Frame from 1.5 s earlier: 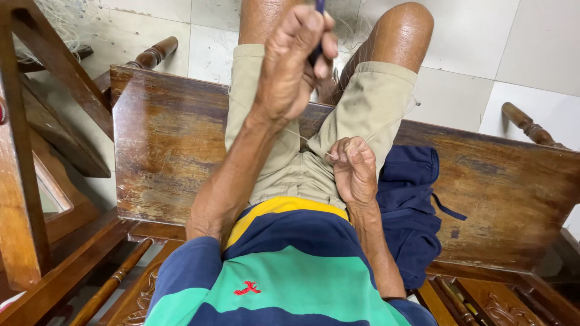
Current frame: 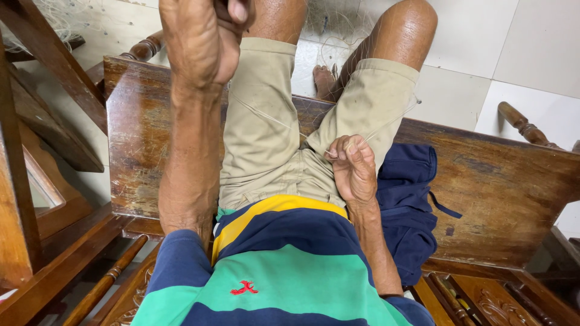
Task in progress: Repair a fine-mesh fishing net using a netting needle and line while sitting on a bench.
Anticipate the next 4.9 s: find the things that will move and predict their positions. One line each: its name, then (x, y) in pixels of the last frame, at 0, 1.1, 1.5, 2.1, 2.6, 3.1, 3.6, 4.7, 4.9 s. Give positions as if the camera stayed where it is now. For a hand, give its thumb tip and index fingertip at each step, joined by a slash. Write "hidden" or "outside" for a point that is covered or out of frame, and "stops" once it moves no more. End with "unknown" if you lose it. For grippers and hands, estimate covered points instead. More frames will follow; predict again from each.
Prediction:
blue netting needle: hidden (340, 139) (331, 123) (301, 108) (193, 82) (164, 83) (210, 91) (272, 115) (289, 119)
right hand: (350, 147)/(350, 155) (349, 147)/(346, 150) (350, 146)/(347, 153) (359, 145)/(352, 147) (364, 142)/(356, 129) (355, 137)/(354, 139) (368, 144)/(361, 144) (356, 142)/(352, 141) (360, 144)/(353, 143)

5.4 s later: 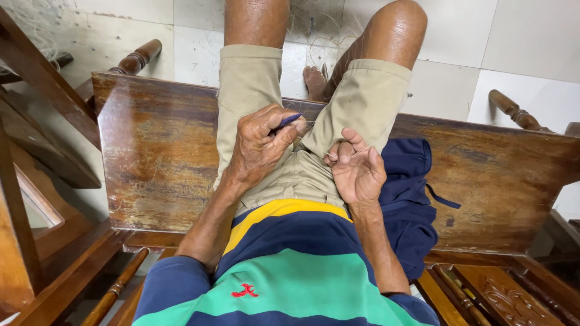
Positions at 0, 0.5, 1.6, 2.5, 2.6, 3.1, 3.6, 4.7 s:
blue netting needle: (285, 122) (290, 125) (308, 134) (321, 137) (319, 136) (314, 136) (311, 134) (308, 136)
left hand: (302, 122)/(304, 122) (308, 125)/(308, 124) (321, 134)/(322, 133) (327, 140)/(330, 140) (326, 139)/(328, 139) (322, 139)/(325, 139) stops
right hand: (374, 150)/(345, 131) (380, 152)/(351, 129) (375, 152)/(347, 139) (344, 149)/(339, 138) (344, 149)/(340, 140) (343, 149)/(344, 139) (342, 148)/(340, 136) (347, 147)/(332, 143)

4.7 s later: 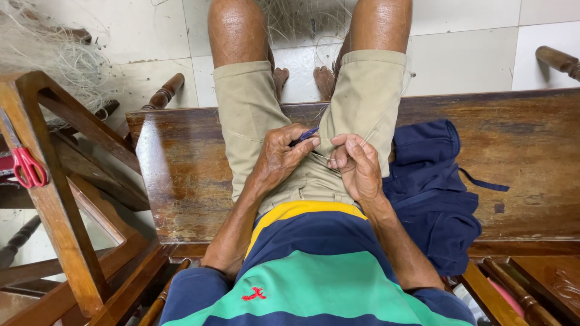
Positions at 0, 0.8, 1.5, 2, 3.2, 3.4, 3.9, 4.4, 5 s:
blue netting needle: (304, 137) (311, 143) (313, 144) (299, 147) (315, 143) (315, 144) (271, 140) (189, 148) (145, 147)
left hand: (316, 141)/(319, 141) (322, 146)/(326, 148) (324, 146)/(328, 147) (312, 150)/(316, 148) (325, 147)/(328, 152) (324, 148)/(326, 152) (289, 143)/(295, 138) (199, 145)/(212, 131) (128, 147)/(150, 132)
right hand: (349, 141)/(335, 140) (338, 149)/(334, 142) (337, 146)/(336, 145) (339, 145)/(338, 146) (338, 149)/(338, 146) (338, 146)/(337, 145) (341, 147)/(342, 150) stops

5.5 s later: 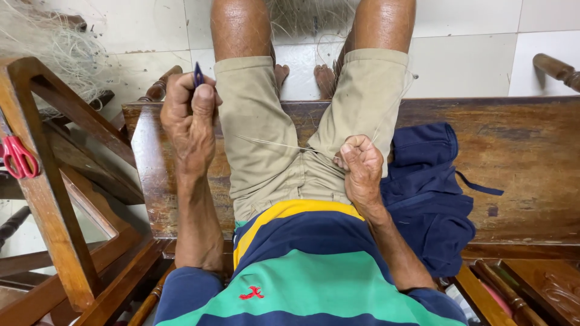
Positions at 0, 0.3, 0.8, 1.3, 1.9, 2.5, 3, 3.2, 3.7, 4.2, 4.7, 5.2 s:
blue netting needle: (198, 80) (152, 109) (275, 235) (296, 199) (310, 137) (353, 96) (300, 47) (348, 93) (316, 79) (279, 62) (232, 182) (272, 195)
clear nylon fishing net with line: (326, 155) (325, 154) (326, 141) (326, 142) (325, 158) (331, 156) (333, 154) (336, 151) (336, 154) (336, 151) (337, 145) (336, 140)
left hand: (197, 85)/(208, 84) (161, 124)/(176, 116) (273, 247)/(283, 247) (292, 205)/(301, 212) (299, 142)/(309, 131) (337, 97)/(348, 97) (296, 36)/(308, 27) (332, 93)/(343, 86) (349, 105)/(346, 105) (265, 67)/(277, 61) (232, 181)/(248, 186) (260, 193)/(274, 202)
right hand: (344, 146)/(345, 147) (346, 145)/(347, 147) (349, 139)/(347, 143) (357, 132)/(354, 138) (347, 140)/(348, 143) (362, 141)/(360, 141) (364, 138)/(367, 142) (367, 138)/(368, 141) (366, 140)/(368, 142) (374, 135)/(375, 143) (374, 133)/(373, 135) (375, 132)/(369, 136)

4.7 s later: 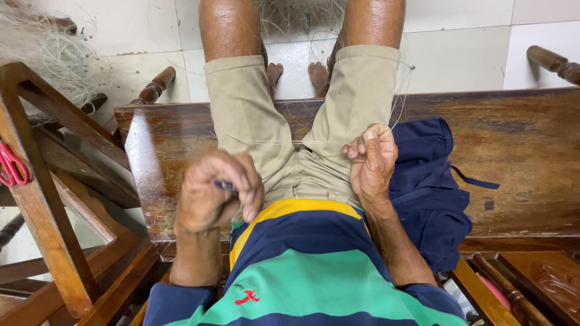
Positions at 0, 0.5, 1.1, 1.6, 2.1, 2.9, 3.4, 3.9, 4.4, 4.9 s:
blue netting needle: (225, 186) (266, 197) (308, 213) (304, 158) (348, 110) (350, 128) (353, 137) (367, 155) (363, 174) (354, 194)
clear nylon fishing net with line: (332, 143) (331, 139) (332, 139) (333, 151) (336, 150) (337, 151) (338, 153) (345, 155) (318, 153) (321, 149)
left hand: (224, 185)/(241, 189) (255, 195)/(269, 204) (307, 205)/(306, 221) (293, 157)/(303, 160) (328, 106)/(342, 103) (350, 108)/(346, 114) (346, 116)/(342, 128) (363, 150)/(364, 137) (377, 192)/(383, 185) (366, 230)/(374, 228)
right hand: (369, 131)/(368, 132) (369, 129)/(364, 134) (370, 130)/(364, 136) (365, 133)/(364, 141) (365, 136)/(363, 141) (366, 135)/(363, 140) (363, 137)/(361, 141) (350, 142)/(355, 145) (347, 139)/(347, 147) (347, 138)/(347, 143)

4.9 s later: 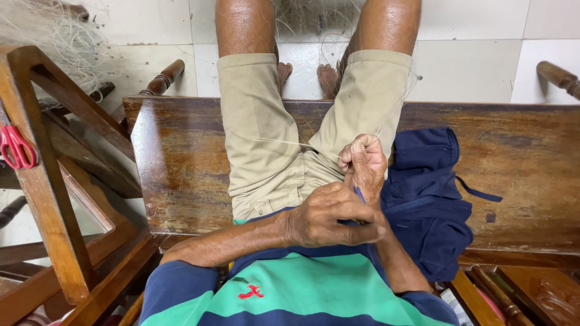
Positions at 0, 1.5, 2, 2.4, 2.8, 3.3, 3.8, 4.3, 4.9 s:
blue netting needle: (362, 199) (309, 152) (319, 146) (354, 160) (367, 203) (383, 253) (389, 299) hidden hidden
left hand: (372, 236)/(379, 235) (307, 159)/(305, 148) (312, 151)/(318, 144) (344, 158)/(356, 149) (368, 202)/(375, 199) (383, 252)/(394, 252) (382, 299)/(398, 300) (385, 323)/outside (407, 313)/(436, 316)
right hand: (356, 143)/(354, 148) (346, 142)/(345, 147) (344, 144)/(342, 148) (344, 145)/(342, 154) (343, 143)/(341, 150) (345, 142)/(344, 146) (348, 144)/(346, 148) (351, 143)/(352, 145) (357, 138)/(359, 141)

